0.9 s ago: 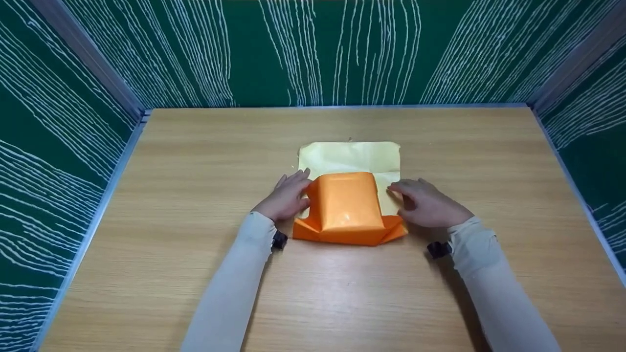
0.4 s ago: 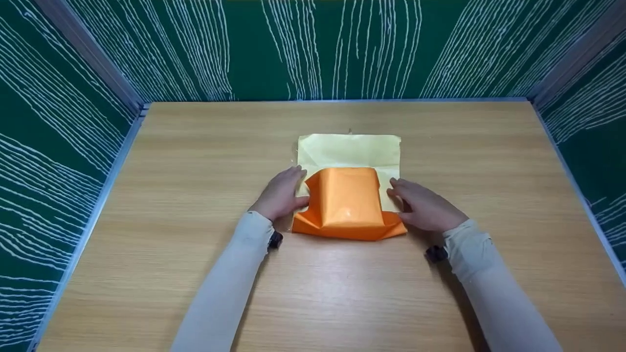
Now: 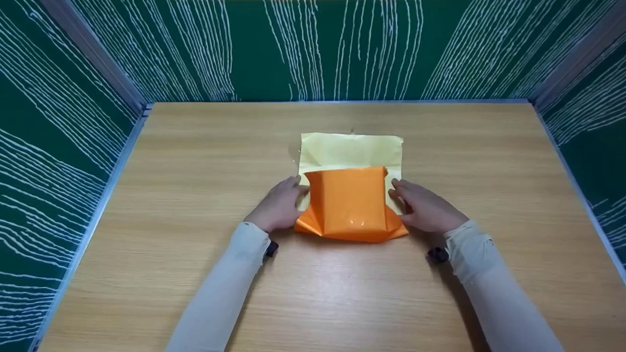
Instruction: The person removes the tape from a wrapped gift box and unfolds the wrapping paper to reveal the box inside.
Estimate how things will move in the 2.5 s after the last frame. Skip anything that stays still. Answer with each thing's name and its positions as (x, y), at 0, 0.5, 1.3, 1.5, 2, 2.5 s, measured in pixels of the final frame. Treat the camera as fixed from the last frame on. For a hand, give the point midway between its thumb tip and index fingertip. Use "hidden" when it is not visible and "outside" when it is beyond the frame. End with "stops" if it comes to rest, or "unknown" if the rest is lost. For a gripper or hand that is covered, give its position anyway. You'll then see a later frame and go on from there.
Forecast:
orange and pale yellow wrapping paper: (351, 189) (347, 203) (353, 225) stops
left hand: (320, 197) (328, 233) (331, 225) (331, 226) (336, 237) (337, 238)
right hand: (406, 199) (406, 200) (401, 226) (402, 231) (398, 233) (398, 237)

